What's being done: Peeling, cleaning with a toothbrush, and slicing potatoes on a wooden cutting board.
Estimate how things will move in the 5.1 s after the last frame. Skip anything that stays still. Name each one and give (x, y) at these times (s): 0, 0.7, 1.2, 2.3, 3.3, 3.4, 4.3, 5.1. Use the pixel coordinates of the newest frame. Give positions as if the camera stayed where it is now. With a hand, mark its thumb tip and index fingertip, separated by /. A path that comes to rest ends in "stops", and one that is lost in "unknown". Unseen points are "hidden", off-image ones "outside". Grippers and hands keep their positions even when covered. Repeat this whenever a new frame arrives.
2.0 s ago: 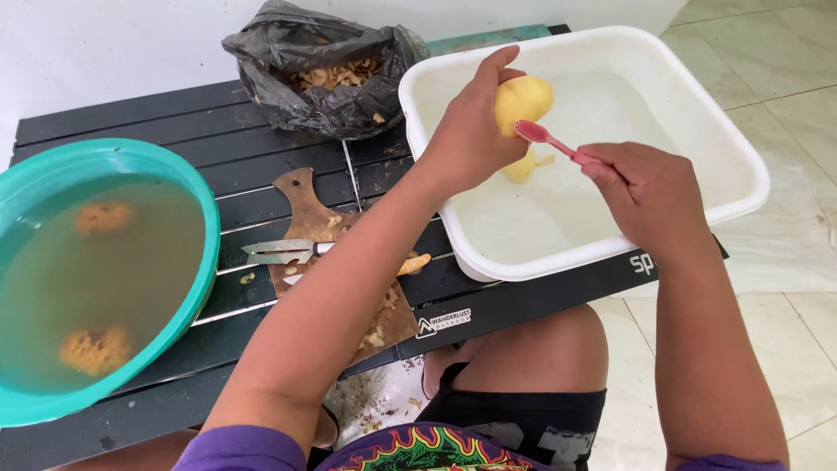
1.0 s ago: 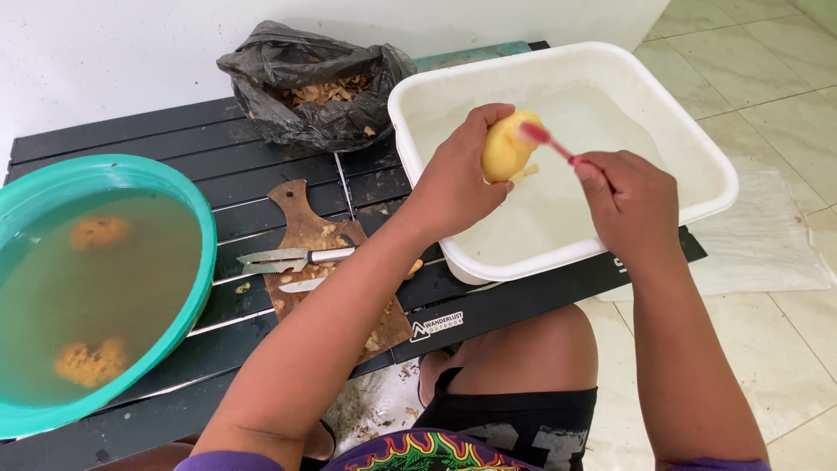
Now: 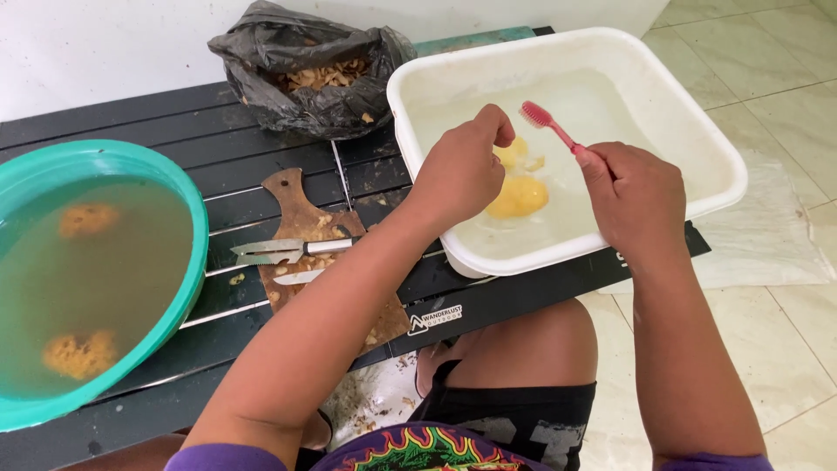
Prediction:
pink toothbrush: (565, 137) (574, 128) (555, 144) (554, 149) (544, 169) (566, 138) (546, 163) (606, 116)
peeled yellow potato: (517, 198) (514, 228) (501, 137) (500, 144) (509, 139) (507, 139) (504, 137) (515, 186)
left hand: (486, 164)/(501, 140) (485, 242)/(512, 215) (494, 59)/(527, 121) (522, 93)/(525, 123) (505, 89)/(520, 114) (504, 87)/(520, 113) (496, 75)/(509, 104) (499, 204)/(509, 176)
right hand: (583, 150)/(586, 157) (591, 146)/(592, 155) (579, 160)/(577, 157) (566, 168)/(568, 167) (565, 176)/(567, 169) (574, 165)/(575, 161) (566, 170)/(570, 167) (614, 138)/(612, 156)

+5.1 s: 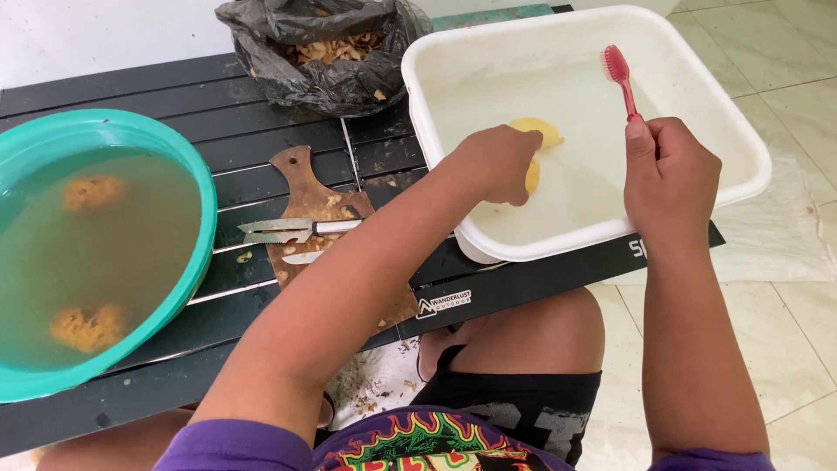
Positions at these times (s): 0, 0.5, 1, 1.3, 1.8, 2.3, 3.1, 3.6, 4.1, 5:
pink toothbrush: (629, 102) (629, 103) (591, 122) (580, 134) (601, 113) (603, 110) (598, 118) (604, 114) (608, 117) (359, 193)
peeled yellow potato: (528, 174) (547, 148) (544, 111) (542, 124) (535, 146) (530, 162) (530, 118) (497, 148) stops
left hand: (510, 192)/(522, 163) (537, 179)/(549, 128) (530, 146)/(540, 70) (526, 156)/(545, 82) (489, 206)/(499, 181) (497, 196)/(527, 143) (515, 148)/(517, 99) (501, 125)/(510, 96) (509, 99)/(473, 103) outside
right hand: (636, 125)/(632, 144) (640, 125)/(637, 146) (606, 140)/(612, 158) (594, 144)/(601, 157) (613, 129)/(620, 151) (615, 128)/(622, 150) (613, 132)/(622, 155) (617, 129)/(624, 154) (621, 133)/(626, 154) (404, 230)/(391, 199)

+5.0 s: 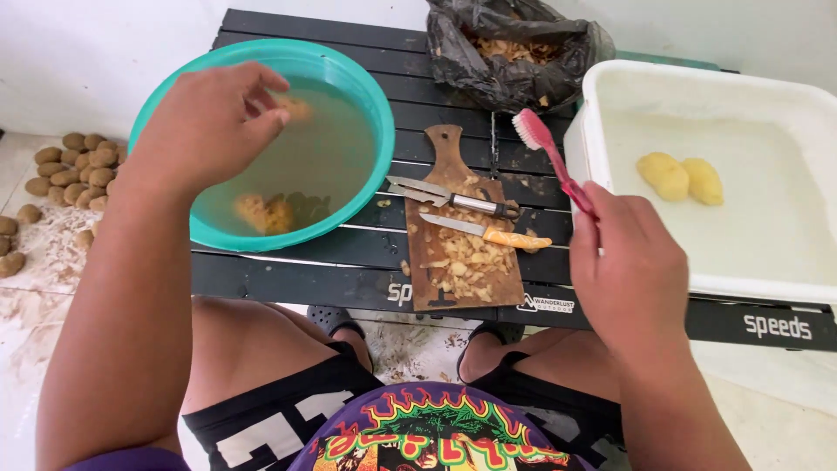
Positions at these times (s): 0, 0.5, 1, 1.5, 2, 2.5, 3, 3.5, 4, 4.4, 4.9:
pink toothbrush: (562, 171) (524, 155) (520, 157) (500, 166) (492, 162) (471, 165) (351, 159) (425, 142) (480, 146) (499, 152) (543, 157)
unpeeled brown potato: (264, 213) (274, 208) (287, 205) (265, 139) (306, 170) (293, 155) (293, 150) (282, 171) (261, 172) (244, 174) (244, 174)
left hand: (273, 116)/(277, 90) (256, 229)/(275, 192) (283, 220)/(279, 199) (256, 110)/(270, 115) (305, 195)/(300, 160) (299, 184)/(276, 134) (304, 179)/(258, 129) (282, 195)/(261, 163) (332, 140)/(296, 151) (333, 123)/(321, 126) (394, 156)/(394, 126)
right hand: (590, 216)/(593, 185) (543, 192)/(540, 178) (542, 190)/(540, 179) (524, 202)/(520, 188) (517, 195)/(518, 181) (503, 197)/(501, 184) (401, 184)/(391, 169) (459, 168)/(454, 153) (506, 172)/(505, 158) (524, 175)/(519, 165) (486, 208)/(479, 193)

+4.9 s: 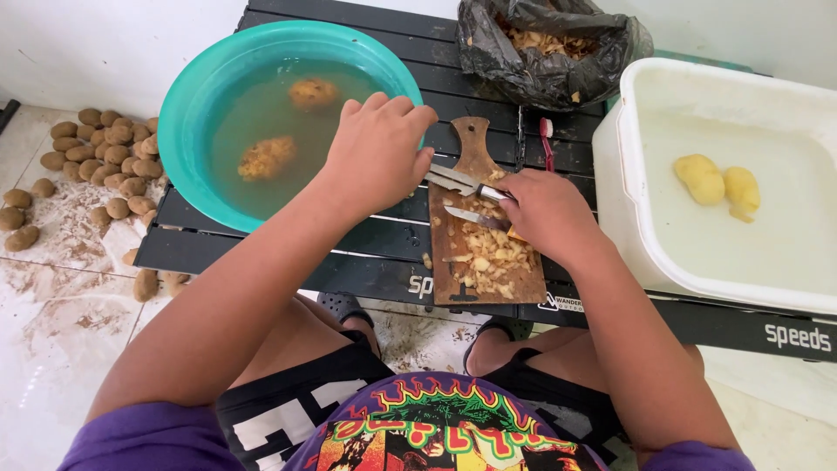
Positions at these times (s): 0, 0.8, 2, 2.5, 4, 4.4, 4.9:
metal vegetable peeler: (479, 190) (599, 190) stops
orange-handled knife: (504, 226) (528, 227) (621, 213) outside outside (606, 1) outside
wooden cutting board: (484, 237) (496, 238) (489, 232) (513, 118) (544, 15) (546, 16) (563, 19)
black plastic bag: (551, 50) (551, 50) (551, 50) (551, 50) (645, 17) outside outside
pile of potato peels: (492, 256) (492, 256) (509, 242) (554, 111) outside outside outside
left hand: (424, 148)/(426, 118) (483, 170)/(495, 164) (466, 145)/(497, 148) (432, 38)/(454, 29) (452, 26)/(445, 26) (471, 15)/(467, 20) (479, 20)/(471, 21)
right hand: (510, 204)/(503, 189) (551, 249)/(544, 227) (604, 242)/(607, 212) (800, 116)/(813, 73) outside (608, 24)/(606, 12) outside

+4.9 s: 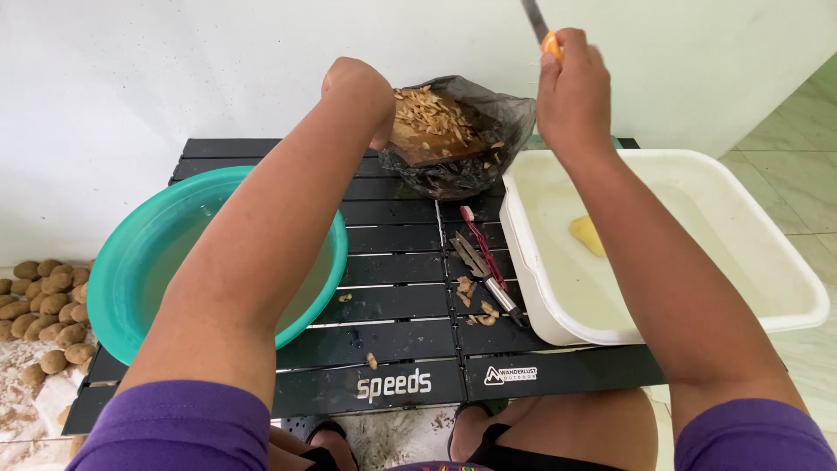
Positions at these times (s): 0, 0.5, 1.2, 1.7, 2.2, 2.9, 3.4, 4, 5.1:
orange-handled knife: (547, 39) (483, 81) (414, 126) (450, 153) hidden hidden (462, 125) (498, 85) (498, 355)
wooden cutting board: (426, 127) (424, 133) (406, 125) (410, 127) (401, 120) (388, 112) (389, 104) (387, 105) (399, 351)
pile of potato peels: (432, 115) (441, 120) (461, 125) (465, 126) (461, 131) (455, 142) stops
left hand: (355, 137)/(350, 138) (352, 142)/(347, 138) (357, 144)/(348, 131) (350, 137)/(342, 127) (332, 131)/(327, 121) (324, 121)/(318, 111) (326, 120)/(320, 108) (316, 130)/(316, 120) (314, 361)/(314, 348)
right hand: (545, 69)/(545, 51) (477, 158)/(483, 144) (424, 136)/(432, 122) (453, 168)/(459, 164) (478, 169)/(483, 172) (475, 170)/(477, 163) (467, 140)/(479, 135) (505, 101)/(512, 94) (523, 386)/(508, 345)

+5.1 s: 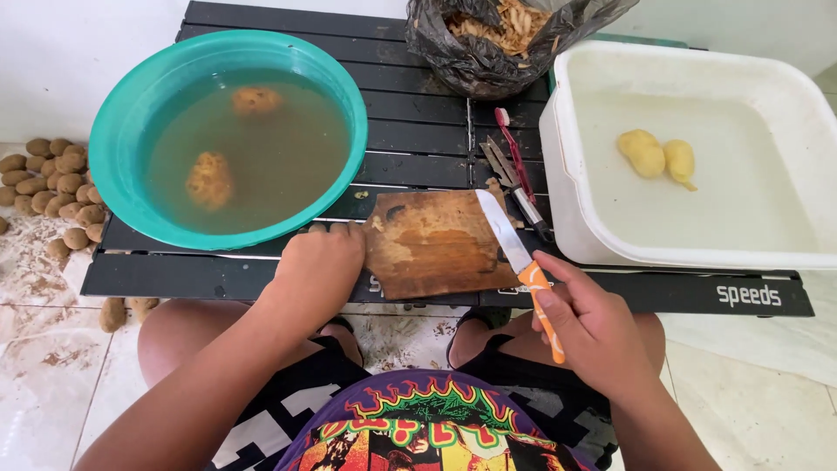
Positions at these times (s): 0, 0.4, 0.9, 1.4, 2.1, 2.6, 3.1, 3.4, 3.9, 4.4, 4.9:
peeled yellow potato: (679, 160) (679, 160) (679, 160) (678, 161) (695, 149) (769, 75) (506, 201) (477, 231) (477, 236) (461, 230) (455, 230)
orange-handled knife: (526, 266) (786, 172) (688, 129) (668, 147) (686, 139) (774, 84) (514, 207) (513, 233) (512, 235) (494, 246) (494, 262)
wooden cutting board: (429, 242) (449, 235) (489, 219) stops
left hand: (340, 252)/(341, 239) (377, 259)/(391, 222) (436, 205)/(440, 175) (453, 223)/(454, 204) (449, 222)/(446, 213) (514, 208)/(530, 173) (508, 272)/(483, 181) (459, 263)/(472, 211) (449, 246)/(463, 220) (440, 258)/(441, 230) (449, 265)/(436, 231)
right hand: (547, 297)/(537, 258) (794, 213)/(795, 181) (682, 158)/(692, 145) (659, 170)/(677, 150) (683, 157)/(698, 139) (737, 97)/(749, 79) (498, 217)/(514, 186) (505, 250)/(504, 225) (507, 243)/(495, 235) (497, 262)/(493, 244) (495, 289)/(501, 261)

